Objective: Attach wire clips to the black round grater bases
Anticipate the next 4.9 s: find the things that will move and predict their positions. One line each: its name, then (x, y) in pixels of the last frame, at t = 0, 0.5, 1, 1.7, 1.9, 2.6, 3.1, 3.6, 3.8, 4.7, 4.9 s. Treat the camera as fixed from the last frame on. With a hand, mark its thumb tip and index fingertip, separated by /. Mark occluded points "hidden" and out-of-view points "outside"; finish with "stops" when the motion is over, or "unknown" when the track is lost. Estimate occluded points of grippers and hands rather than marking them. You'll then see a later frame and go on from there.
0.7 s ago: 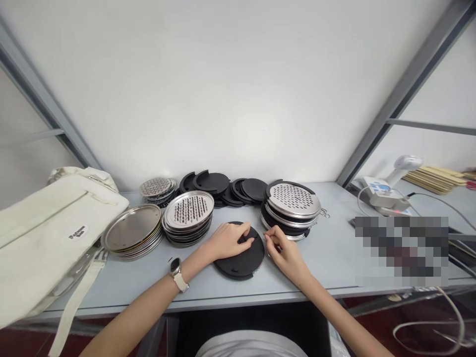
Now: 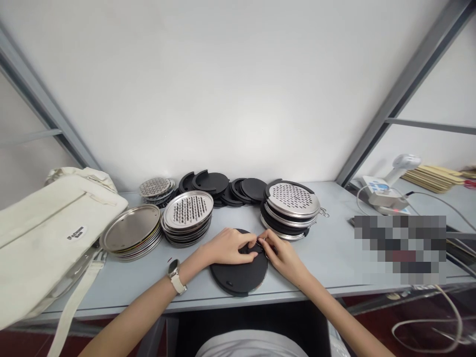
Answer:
left hand: (253, 255)/(250, 250) (254, 253)/(255, 245) (255, 249)/(254, 238) (255, 249)/(246, 248) stops

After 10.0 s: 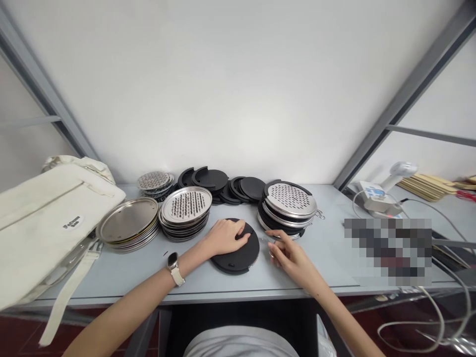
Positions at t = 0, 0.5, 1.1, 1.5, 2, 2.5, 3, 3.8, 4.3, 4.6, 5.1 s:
black round grater base: (234, 246) (234, 253) stops
small metal wire clip: (269, 236) (267, 238) (257, 235) (258, 239) (258, 238) (257, 238) (258, 239) (257, 237) (258, 237) stops
left hand: (248, 235)/(241, 234) (249, 244)/(236, 246) (253, 247)/(257, 232) (254, 246)/(257, 239) (253, 246)/(257, 236) (253, 246)/(254, 238) (252, 246)/(257, 237) (256, 245)/(261, 238) (255, 245)/(259, 240) stops
right hand: (269, 243)/(266, 238) (263, 236)/(269, 249) (259, 237)/(265, 249) (260, 237)/(266, 251) (260, 238)/(264, 246) (259, 238)/(263, 248) (259, 238)/(268, 253) stops

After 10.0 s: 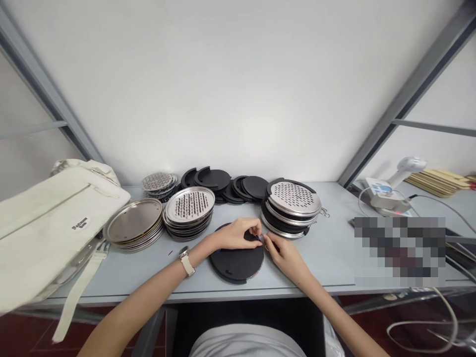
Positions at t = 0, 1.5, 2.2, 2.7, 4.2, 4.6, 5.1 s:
left hand: (259, 244)/(259, 238) (260, 243)/(256, 237) (260, 242)/(262, 235) (258, 242)/(263, 237) (257, 233)/(261, 235) (252, 233)/(258, 236) (250, 231)/(258, 236)

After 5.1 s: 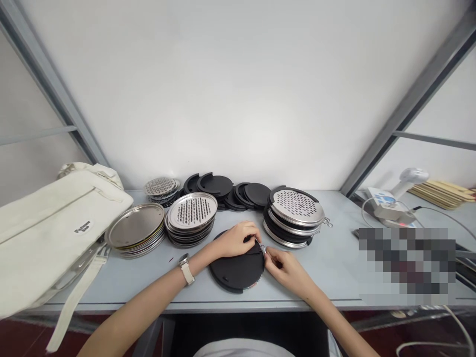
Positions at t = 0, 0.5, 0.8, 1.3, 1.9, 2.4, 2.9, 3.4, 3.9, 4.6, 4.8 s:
left hand: (252, 239)/(260, 244) (253, 239)/(259, 244) (253, 239)/(259, 244) (244, 283)/(251, 250) (247, 280)/(250, 251) (244, 284)/(252, 256) (244, 283)/(252, 257) (244, 283)/(253, 257) (244, 284)/(252, 257) (244, 284)/(252, 257) (249, 287)/(255, 257)
right hand: (264, 255)/(275, 269) (264, 253)/(273, 266) (264, 254)/(276, 266) (270, 249)/(276, 260) (270, 245)/(265, 246) (266, 247)/(272, 260) (265, 247)/(266, 254) (264, 248)/(266, 253) (269, 248)/(271, 250) (263, 244)/(263, 251) (261, 244)/(262, 251)

